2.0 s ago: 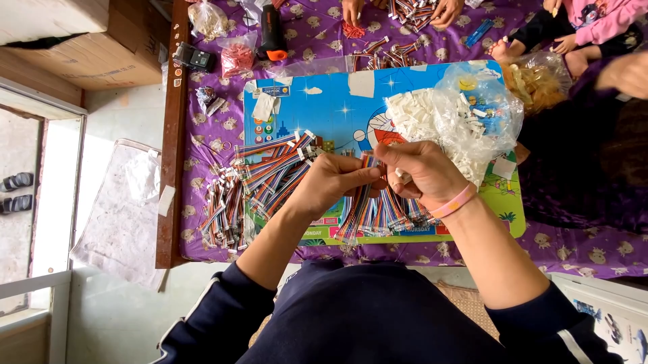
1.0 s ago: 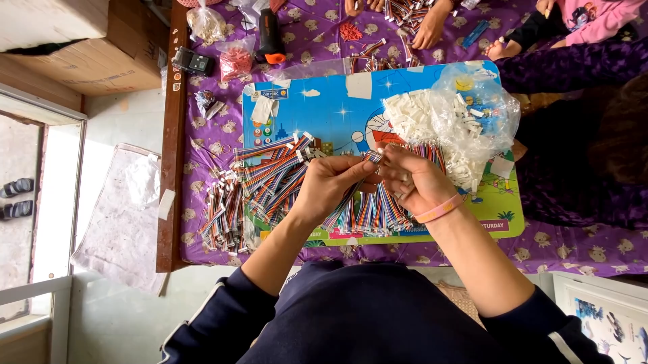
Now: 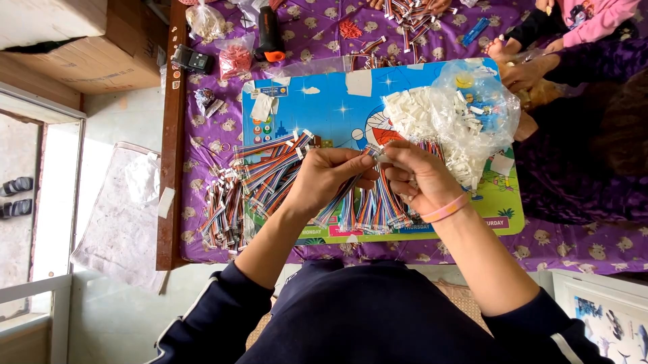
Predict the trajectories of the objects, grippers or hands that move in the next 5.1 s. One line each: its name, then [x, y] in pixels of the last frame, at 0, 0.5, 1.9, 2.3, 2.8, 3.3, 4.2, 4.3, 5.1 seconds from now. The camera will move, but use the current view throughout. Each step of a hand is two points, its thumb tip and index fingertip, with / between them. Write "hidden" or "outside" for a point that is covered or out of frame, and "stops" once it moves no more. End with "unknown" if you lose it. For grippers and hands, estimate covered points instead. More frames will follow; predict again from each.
multicolored ribbon cable: [341, 192] [345, 177] [349, 178] [353, 184] [352, 187] [347, 195] [332, 200] [333, 200] [328, 202]
handful of white plastic connectors: [413, 182] hidden hidden [410, 164] [404, 167] [415, 183] [424, 190] stops
left hand: [374, 159]/[377, 164] [358, 135]/[362, 139] [378, 136]/[379, 139] [385, 149]/[386, 151] [378, 156]/[383, 160] [385, 168]/[387, 174] [377, 188]/[378, 190] stops
right hand: [389, 151]/[381, 147] [356, 182]/[352, 184] [382, 149]/[384, 157] [390, 127]/[387, 146] [388, 134]/[372, 133] [389, 154]/[381, 143] [395, 178]/[382, 169] [395, 179]/[383, 169] [395, 184]/[382, 173]

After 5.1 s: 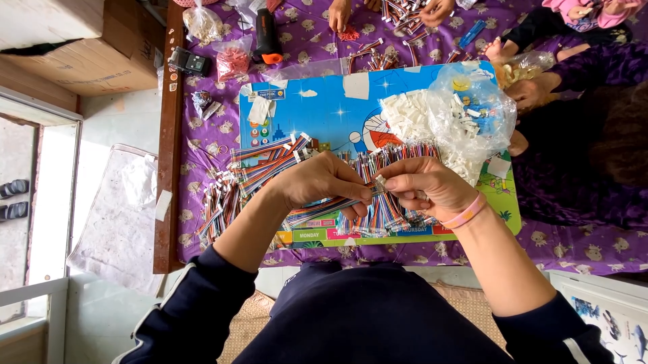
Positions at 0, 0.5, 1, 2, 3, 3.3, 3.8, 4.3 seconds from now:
multicolored ribbon cable: [325, 206] [324, 205] [323, 204] [321, 206] [318, 196] [317, 196] [320, 183] [319, 186]
handful of white plastic connectors: [420, 195] hidden hidden hidden [405, 184] [400, 187] hidden hidden
left hand: [371, 196]/[374, 198] [372, 195]/[374, 197] [372, 195]/[372, 196] [371, 194]/[371, 197] [362, 189]/[364, 203] [360, 191]/[359, 203] [365, 179]/[358, 189] [363, 180]/[359, 186]
right hand: [392, 187]/[379, 176] [391, 188]/[380, 178] [391, 187]/[382, 181] [385, 188]/[380, 181] [377, 189]/[372, 186] [372, 190]/[368, 186] [374, 182]/[373, 176] [376, 182]/[374, 176]

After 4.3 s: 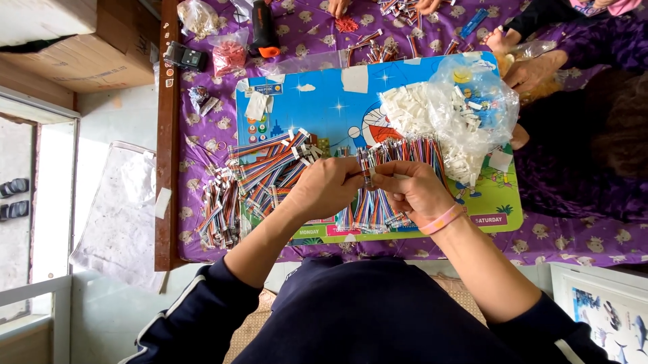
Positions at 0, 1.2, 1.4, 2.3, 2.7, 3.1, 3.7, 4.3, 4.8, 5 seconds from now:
multicolored ribbon cable: [316, 184] [291, 189] [291, 189] [291, 189] [291, 189] [291, 189] hidden hidden hidden hidden
multicolored ribbon cable: hidden hidden hidden [385, 187] [379, 175] [364, 155] [358, 170] [363, 204] [361, 208] [362, 209]
small white connector housing: [369, 179] [323, 194] [323, 194] [323, 194] hidden hidden hidden hidden hidden hidden
left hand: [361, 179]/[357, 184] [381, 199]/[369, 207] [385, 197]/[378, 204] [379, 187]/[373, 198] [384, 194]/[387, 200] [379, 180]/[385, 189] [352, 134]/[361, 135] [385, 174]/[384, 182] [383, 178]/[379, 187] [383, 181]/[373, 194]
right hand: [374, 180]/[372, 174] [401, 190]/[399, 195] [404, 201]/[400, 201] [400, 199]/[394, 203] [384, 202]/[378, 201] [375, 201]/[383, 209] [381, 211]/[377, 214] [378, 150]/[378, 159] [373, 152]/[373, 162] [381, 156]/[377, 166]

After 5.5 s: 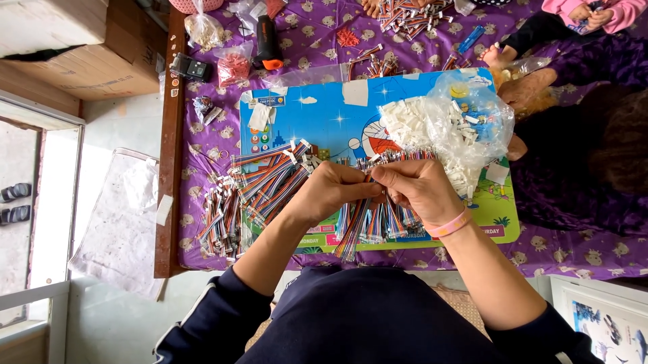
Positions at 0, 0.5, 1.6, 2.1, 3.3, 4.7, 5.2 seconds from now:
multicolored ribbon cable: [357, 216] [346, 211] [335, 209] [325, 204] [327, 201] [323, 203] [323, 205]
left hand: [381, 187]/[372, 199] [380, 176]/[382, 187] [373, 184]/[376, 192] [367, 193]/[368, 198] stops
right hand: [375, 169]/[372, 175] [381, 158]/[374, 165] [384, 183]/[371, 164] stops

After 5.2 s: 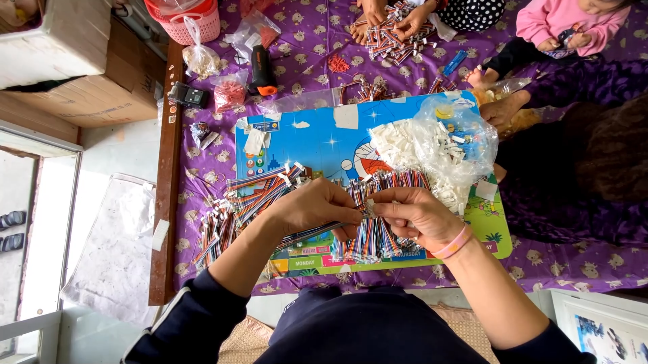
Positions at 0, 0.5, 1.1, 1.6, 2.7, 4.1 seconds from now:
left hand: [362, 218]/[361, 225] [362, 216]/[359, 224] [356, 221]/[357, 226] [355, 216]/[357, 225] [348, 208]/[348, 215] [380, 223]/[383, 232]
right hand: [378, 209]/[368, 202] [371, 209]/[367, 205] [367, 216]/[360, 215] [368, 215]/[364, 211] [366, 204]/[363, 205] [383, 232]/[375, 227]

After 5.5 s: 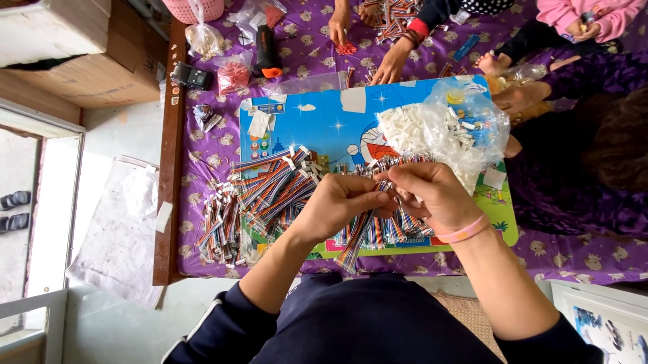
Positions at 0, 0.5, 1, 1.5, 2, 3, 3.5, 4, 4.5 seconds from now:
multicolored ribbon cable: [360, 226] [357, 219] [357, 220] [356, 221] [357, 223] [347, 213] [339, 224] [339, 225] [330, 230]
handful of white plastic connectors: hidden [417, 207] [416, 209] [410, 207] [404, 206] [403, 201] [402, 215] [403, 219] [416, 218]
left hand: [392, 196]/[393, 205] [385, 192]/[386, 201] [384, 192]/[386, 200] [390, 192]/[389, 205] [391, 196]/[391, 211] [365, 188]/[370, 193] [370, 202]/[376, 208] [376, 205]/[378, 211] [373, 221]/[374, 225]
right hand: [390, 173]/[381, 174] [387, 184]/[377, 179] [388, 178]/[375, 176] [375, 175]/[368, 177] [380, 176]/[378, 186] [404, 167]/[384, 168] [383, 193]/[372, 185] [382, 195]/[377, 189] [387, 206]/[377, 201]

